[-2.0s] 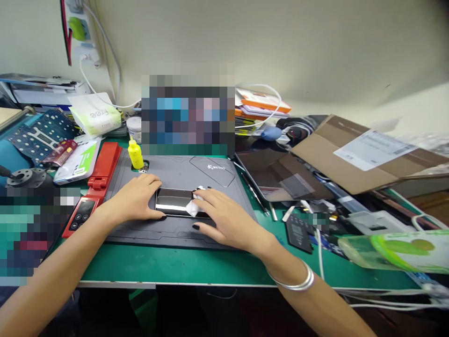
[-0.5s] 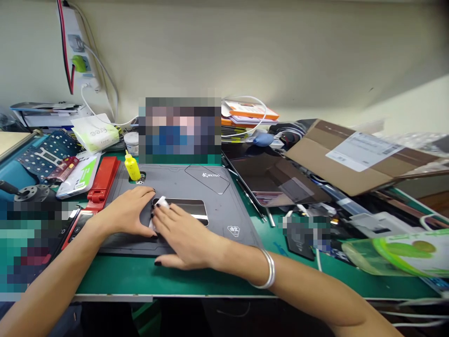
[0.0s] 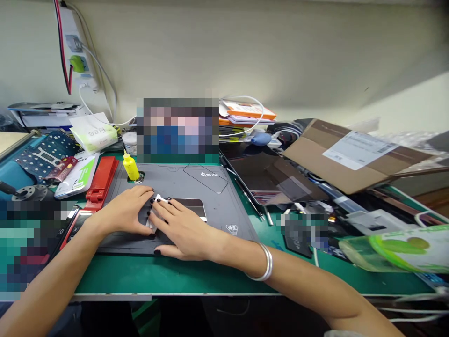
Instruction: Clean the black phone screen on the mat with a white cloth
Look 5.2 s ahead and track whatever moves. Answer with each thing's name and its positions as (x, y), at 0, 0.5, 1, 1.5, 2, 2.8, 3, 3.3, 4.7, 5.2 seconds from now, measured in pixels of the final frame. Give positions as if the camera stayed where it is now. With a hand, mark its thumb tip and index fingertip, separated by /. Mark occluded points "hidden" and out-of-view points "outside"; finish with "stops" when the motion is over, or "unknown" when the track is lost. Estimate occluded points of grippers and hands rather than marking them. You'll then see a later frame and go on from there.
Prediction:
white cleaning cloth: (155, 208) (157, 207) (160, 205) (157, 203) (157, 209) (158, 208) (162, 209) (167, 202) (186, 206) (185, 213)
right hand: (152, 254)/(150, 217) (154, 255)/(152, 214) (154, 257)/(153, 213) (155, 254)/(153, 212) (154, 266)/(153, 216) (155, 261)/(155, 215) (155, 263)/(156, 214) (156, 254)/(160, 209) (161, 257)/(175, 209) (158, 263)/(175, 213)

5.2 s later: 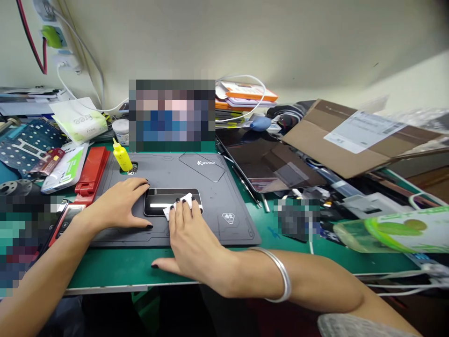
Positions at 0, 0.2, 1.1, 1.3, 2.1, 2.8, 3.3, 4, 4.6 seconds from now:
white cleaning cloth: (180, 203) (188, 191) (187, 203) (189, 191) (188, 195) (185, 194) (183, 191) (181, 196) (187, 199)
right hand: (154, 254)/(169, 203) (159, 238)/(178, 197) (157, 249)/(177, 203) (159, 227)/(182, 197) (158, 234)/(178, 196) (157, 232)/(177, 192) (157, 234)/(175, 194) (155, 245)/(171, 198) (158, 243)/(176, 199)

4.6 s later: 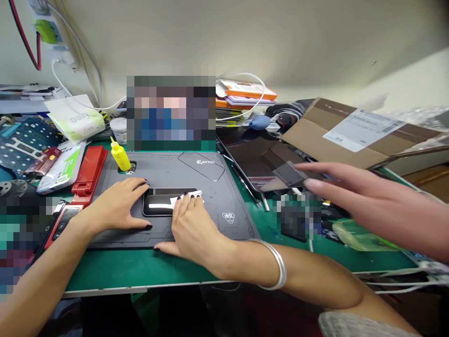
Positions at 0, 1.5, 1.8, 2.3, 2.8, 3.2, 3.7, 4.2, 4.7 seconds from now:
white cleaning cloth: (186, 198) (185, 195) (188, 196) (184, 195) (186, 190) (188, 188) (193, 197) (196, 199) (192, 197)
right hand: (157, 244)/(175, 199) (158, 242)/(174, 198) (158, 241)/(176, 199) (159, 241)/(174, 197) (161, 234)/(179, 196) (161, 234)/(179, 196) (162, 242)/(180, 204) (161, 244)/(179, 206) (159, 240)/(178, 202)

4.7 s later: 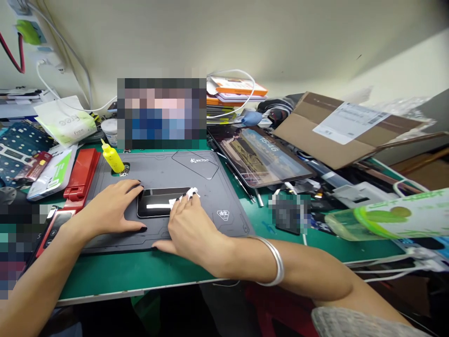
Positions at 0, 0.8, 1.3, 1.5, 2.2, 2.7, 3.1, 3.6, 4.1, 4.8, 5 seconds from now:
white cleaning cloth: (186, 197) (188, 199) (185, 194) (185, 188) (184, 191) (188, 195) (187, 203) (175, 204) (142, 200) (139, 199) (147, 191)
right hand: (155, 242)/(173, 203) (156, 250)/(173, 207) (156, 240)/(172, 201) (157, 237)/(174, 200) (157, 240)/(173, 201) (157, 246)/(177, 207) (157, 257)/(176, 216) (149, 273)/(162, 215) (144, 272)/(138, 213) (144, 260)/(139, 210) (146, 251)/(144, 204)

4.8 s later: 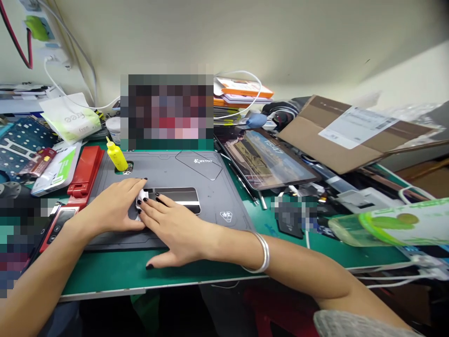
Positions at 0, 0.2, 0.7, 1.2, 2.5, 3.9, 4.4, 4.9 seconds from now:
white cleaning cloth: (142, 198) (151, 191) (145, 200) (144, 199) (145, 188) (159, 194) (159, 208) (159, 207)
left hand: (142, 220)/(146, 185) (143, 222)/(147, 186) (144, 220)/(147, 186) (144, 220)/(147, 186) (141, 203)/(150, 171) (145, 215)/(146, 188) (146, 215)/(147, 187) (150, 220)/(153, 196)
right hand: (146, 259)/(142, 209) (148, 251)/(147, 203) (147, 261)/(145, 210) (145, 259)/(142, 210) (145, 232)/(141, 196) (160, 235)/(156, 208) (172, 221)/(163, 211) (174, 220)/(164, 220)

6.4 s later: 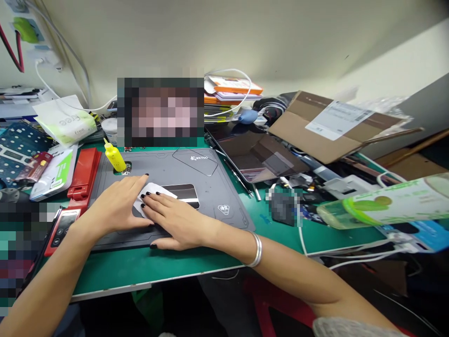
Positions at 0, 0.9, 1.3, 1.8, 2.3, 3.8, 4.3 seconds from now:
white cleaning cloth: (151, 196) (153, 196) (152, 192) (154, 192) (150, 201) (183, 190) (172, 195)
right hand: (152, 246)/(145, 207) (153, 245)/(145, 205) (154, 236)/(149, 197) (155, 246)/(148, 204) (157, 256)/(150, 209) (170, 240)/(173, 197) (166, 235)/(166, 204)

